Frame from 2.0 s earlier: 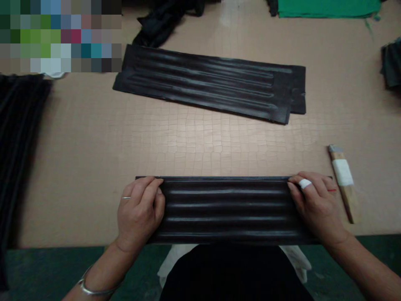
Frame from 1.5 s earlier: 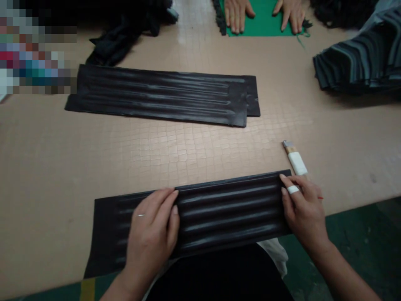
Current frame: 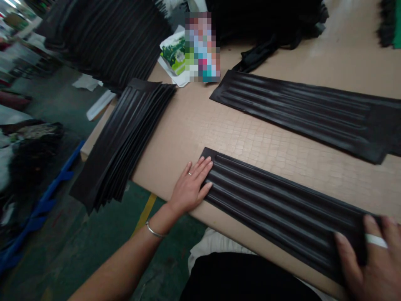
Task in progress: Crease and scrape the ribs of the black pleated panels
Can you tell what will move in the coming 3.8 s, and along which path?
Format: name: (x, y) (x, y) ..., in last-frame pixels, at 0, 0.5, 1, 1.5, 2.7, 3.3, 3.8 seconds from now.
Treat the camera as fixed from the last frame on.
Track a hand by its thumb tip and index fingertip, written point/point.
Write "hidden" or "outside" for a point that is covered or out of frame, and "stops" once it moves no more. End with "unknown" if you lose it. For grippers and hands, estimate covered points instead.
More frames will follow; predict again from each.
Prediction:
black ribbed panel: (282, 212) (279, 204) (276, 200) (257, 206) (258, 189) (265, 193) (276, 201)
wooden scraper with white tape: hidden outside (330, 182) (233, 153) (298, 187) hidden hidden
left hand: (211, 184)/(213, 164) (219, 156)/(220, 142) (223, 159)/(223, 140) (224, 159)/(222, 140) (221, 158)/(223, 141) (219, 160)/(221, 140) (222, 158)/(221, 139)

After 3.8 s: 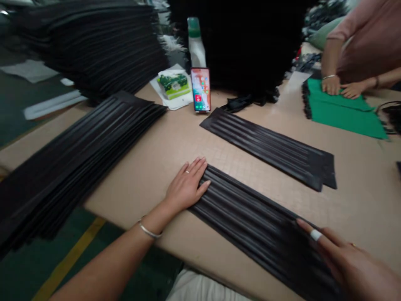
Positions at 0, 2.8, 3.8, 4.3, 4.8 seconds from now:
black ribbed panel: (257, 226) (226, 218) (247, 234) (251, 228) (262, 233)
wooden scraper with white tape: hidden (262, 218) (250, 197) (280, 214) (271, 215)
left hand: (208, 183)/(207, 164) (199, 171)/(207, 157) (201, 177)/(208, 165) stops
right hand: (323, 247)/(297, 223) (244, 212)/(233, 196) (225, 188)/(218, 181) (255, 203)/(244, 198) unknown

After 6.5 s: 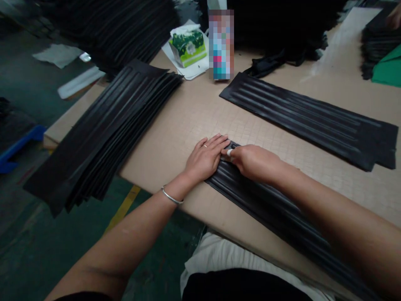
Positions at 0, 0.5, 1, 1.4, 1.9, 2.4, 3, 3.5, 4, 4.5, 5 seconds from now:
black ribbed panel: (276, 205) (277, 201) (282, 202) (284, 198) (278, 196) (284, 201) (282, 206) (287, 202) (284, 192) (284, 190) (291, 203)
wooden scraper with white tape: (395, 252) (370, 230) (298, 201) (256, 183) (390, 282) (374, 264) (272, 175) hidden hidden (283, 221) (309, 240)
right hand: (230, 161)/(228, 160) (344, 221)/(315, 209) unknown

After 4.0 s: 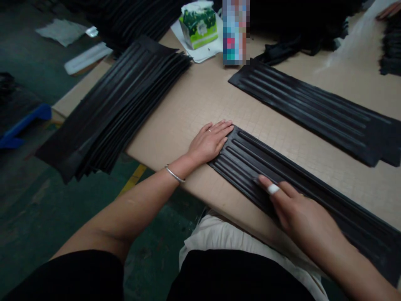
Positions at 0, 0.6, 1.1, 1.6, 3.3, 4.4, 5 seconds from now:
black ribbed panel: (285, 180) (286, 178) (290, 191) (286, 189) (284, 192) (300, 196) (334, 208)
wooden scraper with white tape: hidden (282, 204) (305, 223) (330, 243) outside outside outside
left hand: (226, 139)/(234, 128) (227, 140)/(235, 129) (226, 139)/(234, 128) (224, 143)/(232, 130) (250, 177)/(270, 157) (308, 192)/(321, 174) (395, 197)/(382, 197)
right hand: (280, 200)/(264, 178) (262, 192)/(241, 170) unknown

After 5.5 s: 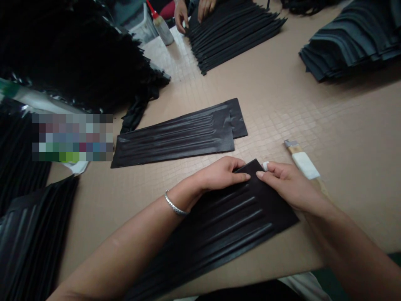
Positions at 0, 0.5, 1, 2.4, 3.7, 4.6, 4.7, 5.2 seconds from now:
black ribbed panel: (216, 226) (217, 227) (217, 235) (193, 241) (170, 259) (170, 256) (169, 257) (175, 252)
left hand: (255, 179)/(248, 182) (250, 178)/(247, 182) (255, 182)/(242, 186) (229, 206)/(226, 182) unknown
right hand: (253, 175)/(258, 180) (258, 176)/(261, 176) (249, 182)/(259, 176) (297, 251)/(273, 226) (243, 220)/(234, 196) (244, 249)/(237, 217) (239, 224)/(234, 195) (249, 186)/(246, 174)

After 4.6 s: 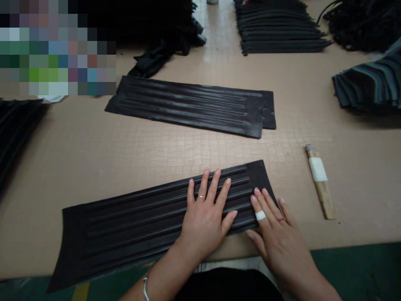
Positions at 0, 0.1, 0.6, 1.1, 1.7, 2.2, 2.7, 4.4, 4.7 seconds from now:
black ribbed panel: (172, 222) (171, 223) (179, 218) (187, 217) (183, 218) (183, 218) (180, 217) (186, 222) (188, 216)
left hand: (233, 209)/(231, 181) (233, 209)/(230, 181) (234, 205)/(231, 180) (254, 200)/(254, 182) (250, 183)/(258, 175) (250, 182)/(257, 173) (251, 185)/(257, 172) (125, 223)/(115, 200) (94, 219)/(88, 198)
right hand: (249, 227)/(252, 198) (248, 205)/(253, 177) (266, 174)/(264, 163) (263, 168)/(261, 167) (262, 178)/(256, 177) (260, 163)/(266, 163) (271, 167)/(268, 167) unknown

